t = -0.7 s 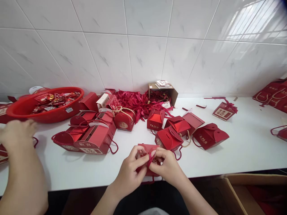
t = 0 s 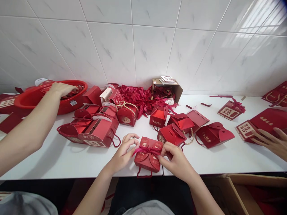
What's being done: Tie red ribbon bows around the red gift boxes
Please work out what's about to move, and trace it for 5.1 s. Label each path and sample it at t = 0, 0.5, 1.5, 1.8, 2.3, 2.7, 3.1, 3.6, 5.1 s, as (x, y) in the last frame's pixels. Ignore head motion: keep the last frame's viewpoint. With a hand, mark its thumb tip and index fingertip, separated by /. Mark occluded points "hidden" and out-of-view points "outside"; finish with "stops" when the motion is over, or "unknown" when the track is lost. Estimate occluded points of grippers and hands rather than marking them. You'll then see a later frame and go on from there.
red gift box with gold characters: (148, 155) (148, 156) (210, 92) (205, 97) stops
red gift box with gold emblem: (171, 136) (171, 136) (171, 136) (171, 136) (171, 136) (171, 136) (168, 140) (150, 155) (152, 153)
red satin ribbon: (148, 150) (148, 153) (213, 83) (206, 92) stops
red satin ribbon: hidden hidden hidden (141, 108) (149, 141) (179, 172) (229, 169) (169, 153) (165, 157)
left hand: (137, 145)/(139, 150) (135, 144)/(134, 147) (139, 134)/(139, 129) (147, 115)/(144, 111) (142, 164)/(145, 168) unknown
right hand: (162, 157)/(165, 160) (167, 161)/(171, 165) (205, 83)/(227, 78) (191, 110)/(194, 101) (154, 136)/(146, 139) (218, 132)/(214, 131) (267, 149)/(261, 151) (174, 152)/(175, 161) (167, 157)/(170, 166)

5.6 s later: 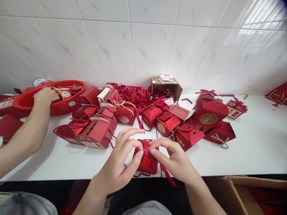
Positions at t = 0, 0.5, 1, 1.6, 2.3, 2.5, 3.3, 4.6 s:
red satin ribbon: (153, 155) (153, 159) (146, 158) (137, 148) (135, 150) (142, 150) (147, 154) (150, 155)
left hand: (139, 154)/(142, 154) (138, 162)/(139, 158) (139, 158)/(140, 157) (129, 155)/(124, 153) (130, 146)/(132, 152) (125, 149)/(124, 155) (131, 150)/(128, 152) (117, 149)/(117, 149)
right hand: (155, 151)/(151, 151) (168, 152)/(158, 143) (147, 165)/(140, 153) (143, 154)/(144, 159) (138, 154)/(140, 159) (152, 153)/(153, 142) (167, 154)/(172, 154) (174, 158)/(168, 156)

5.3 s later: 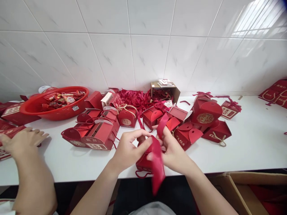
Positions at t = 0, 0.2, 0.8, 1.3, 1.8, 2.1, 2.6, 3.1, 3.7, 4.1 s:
red gift box with gold emblem: (148, 157) (149, 157) (148, 158) (148, 157) (148, 156) (150, 157) (150, 154) (152, 156) (152, 162) (152, 162)
red satin ribbon: (156, 146) (156, 134) (154, 143) (150, 146) (149, 152) (150, 155) (150, 152) (151, 155) (154, 157) (153, 159)
left hand: (150, 138)/(150, 140) (152, 140)/(151, 145) (144, 147)/(150, 148) (144, 130)/(152, 141) (111, 146)/(109, 157) (109, 161)/(107, 166) (142, 152)/(139, 153) (138, 162)/(135, 167) (146, 161)/(157, 155) (147, 158)/(151, 162)
right hand: (149, 149)/(152, 129) (151, 141)/(145, 136) (158, 136)/(145, 139) (153, 150)/(149, 156) (176, 156)/(169, 164) (187, 156)/(183, 158) (160, 156)/(160, 148) (167, 151)/(170, 159) (153, 161)/(152, 163) (158, 164)/(158, 164)

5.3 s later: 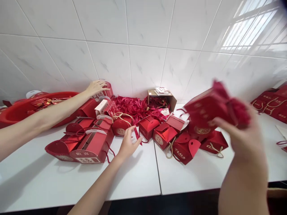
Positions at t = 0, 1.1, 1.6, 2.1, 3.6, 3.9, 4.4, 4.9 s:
red gift box with gold emblem: (207, 111) (219, 120) stops
red gift box with red cord handles: (148, 127) (142, 160) (143, 161) (144, 162) (145, 161) (144, 167) stops
red satin ribbon: hidden hidden hidden (193, 180) (177, 169) (142, 155) (137, 160) (139, 157)
left hand: (141, 137)/(136, 127) (137, 174)/(136, 152) (139, 172)/(134, 150) (139, 163)/(143, 160) (138, 159)/(139, 150) (134, 160)/(133, 154) (135, 155)/(137, 154) (137, 154)/(137, 162)

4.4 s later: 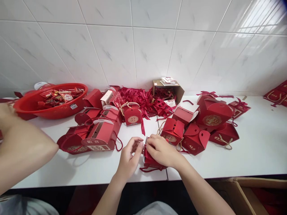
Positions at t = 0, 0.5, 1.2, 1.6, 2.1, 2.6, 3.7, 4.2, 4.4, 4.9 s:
red satin ribbon: (144, 148) (146, 145) (154, 147) (157, 146) (155, 145) (156, 146) (162, 124) (157, 133) (159, 130) (155, 147)
left hand: (142, 143)/(144, 143) (144, 142)/(144, 150) (147, 146)/(144, 149) (134, 150)/(132, 148) (135, 139)/(138, 134) (127, 146)/(127, 142) (161, 131)/(156, 135) (146, 120)/(155, 138) (150, 133)/(152, 134) (130, 150)/(128, 150)
right hand: (147, 145)/(148, 152) (146, 145)/(147, 150) (163, 150)/(167, 155) (174, 149)/(177, 148) (173, 147)/(169, 141) (181, 152)/(181, 150) (156, 138)/(155, 137) (166, 134)/(154, 132) (174, 136)/(163, 127) (199, 152)/(196, 147)

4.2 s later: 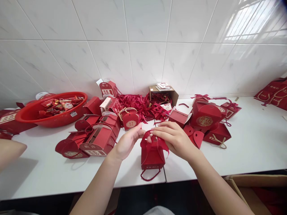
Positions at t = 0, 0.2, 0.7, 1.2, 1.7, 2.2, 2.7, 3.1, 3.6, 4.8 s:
red gift box with red cord handles: (152, 153) (153, 153) (154, 154) (152, 154) (154, 166) (155, 162) (154, 162) (153, 161) (149, 161) (184, 99)
red satin ribbon: (152, 134) (154, 132) (153, 149) (153, 151) (152, 159) (155, 156) (154, 157) (152, 155) (150, 156) (178, 96)
left hand: (142, 123)/(151, 139) (146, 135)/(148, 135) (129, 153)/(127, 153) (137, 144)/(133, 154) (145, 156)/(149, 163) (147, 161)/(158, 157) (141, 156)/(145, 158) (137, 155)/(139, 158) (137, 153)/(139, 150) (137, 158)/(137, 147)
right hand: (160, 135)/(149, 134) (168, 136)/(157, 129) (192, 151)/(190, 147) (163, 151)/(168, 147) (159, 152)/(161, 159) (156, 161)/(156, 163) (165, 160)/(165, 163) (169, 159)/(170, 160) (159, 184)/(152, 145) unknown

